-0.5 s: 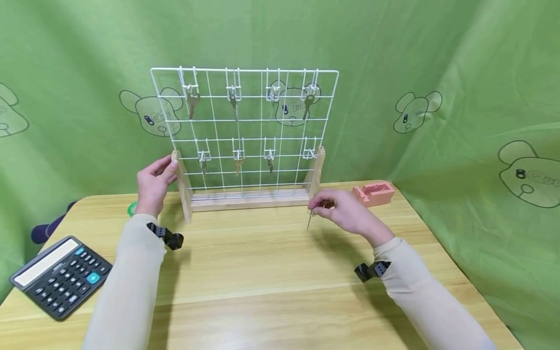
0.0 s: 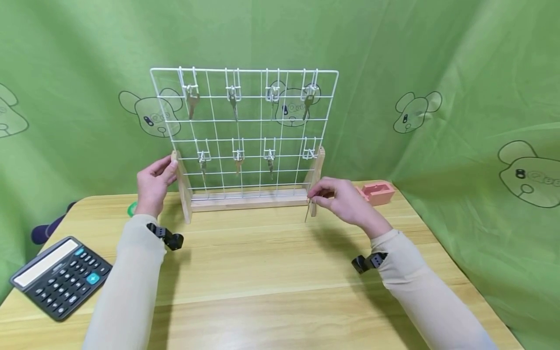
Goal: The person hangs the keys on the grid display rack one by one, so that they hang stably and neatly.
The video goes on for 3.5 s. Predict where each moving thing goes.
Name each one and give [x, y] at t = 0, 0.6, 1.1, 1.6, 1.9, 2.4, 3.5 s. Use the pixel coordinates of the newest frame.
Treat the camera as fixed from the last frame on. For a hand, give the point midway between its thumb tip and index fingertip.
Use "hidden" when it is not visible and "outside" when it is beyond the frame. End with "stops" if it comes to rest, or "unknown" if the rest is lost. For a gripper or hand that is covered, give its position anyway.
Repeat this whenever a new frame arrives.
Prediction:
small metal key on a ring: [307, 211] [309, 195] [312, 183] [315, 173] [315, 170] stops
right hand: [324, 198] [326, 184] [330, 171] [331, 162] [332, 158] stops

